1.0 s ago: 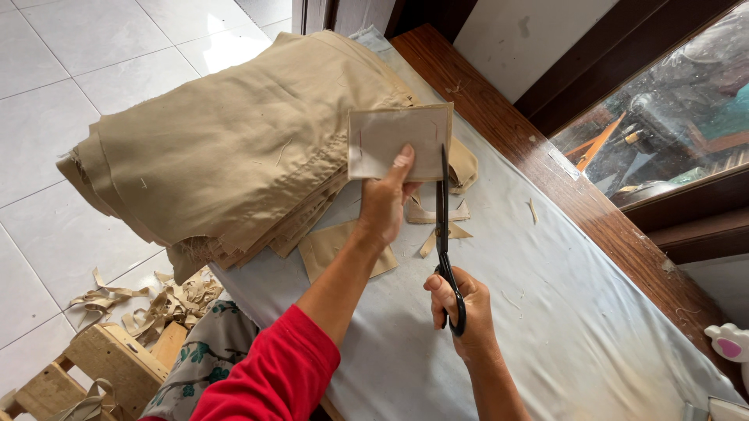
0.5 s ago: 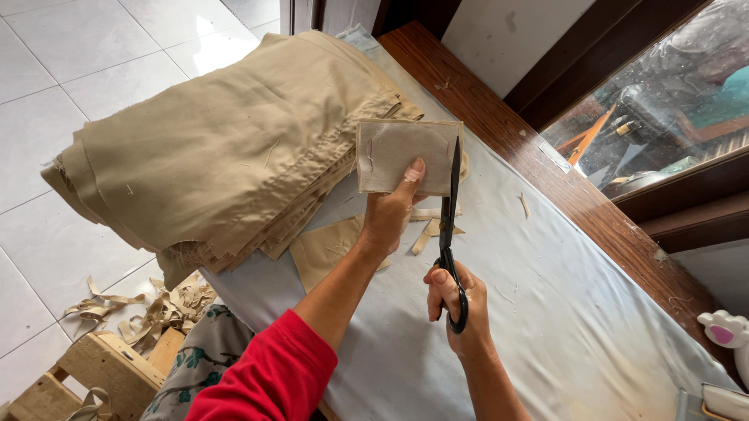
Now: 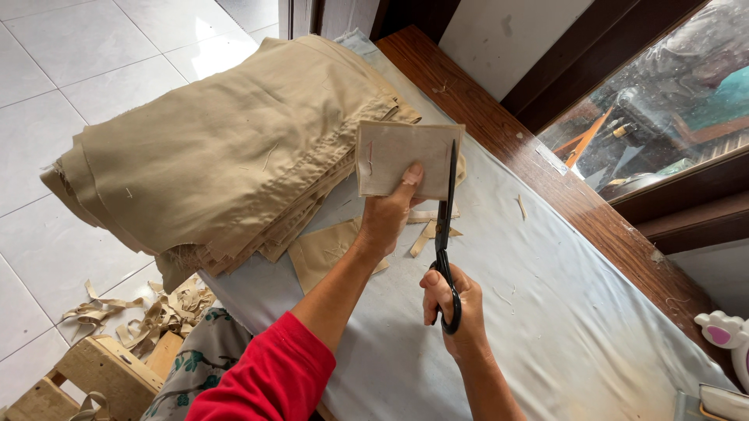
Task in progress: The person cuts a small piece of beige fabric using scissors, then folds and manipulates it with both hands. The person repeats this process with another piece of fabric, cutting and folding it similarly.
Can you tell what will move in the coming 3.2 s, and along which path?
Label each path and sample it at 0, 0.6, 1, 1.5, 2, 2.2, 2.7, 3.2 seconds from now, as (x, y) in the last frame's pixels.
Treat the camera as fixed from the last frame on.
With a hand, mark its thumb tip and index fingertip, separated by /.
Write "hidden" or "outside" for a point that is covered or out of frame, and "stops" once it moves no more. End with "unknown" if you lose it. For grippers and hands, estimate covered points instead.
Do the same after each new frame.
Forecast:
left hand: (417, 168)/(402, 144) (424, 173)/(405, 146) (410, 170)/(405, 154) (410, 184)/(412, 155) (409, 186)/(412, 157) (410, 186)/(414, 159) (409, 178)/(412, 163) (407, 178)/(410, 160)
right hand: (428, 272)/(429, 293) (432, 270)/(433, 292) (447, 279)/(436, 283) (454, 279)/(441, 281) (460, 282)/(438, 283) (461, 281)/(438, 282) (447, 275)/(439, 288) (441, 274)/(442, 293)

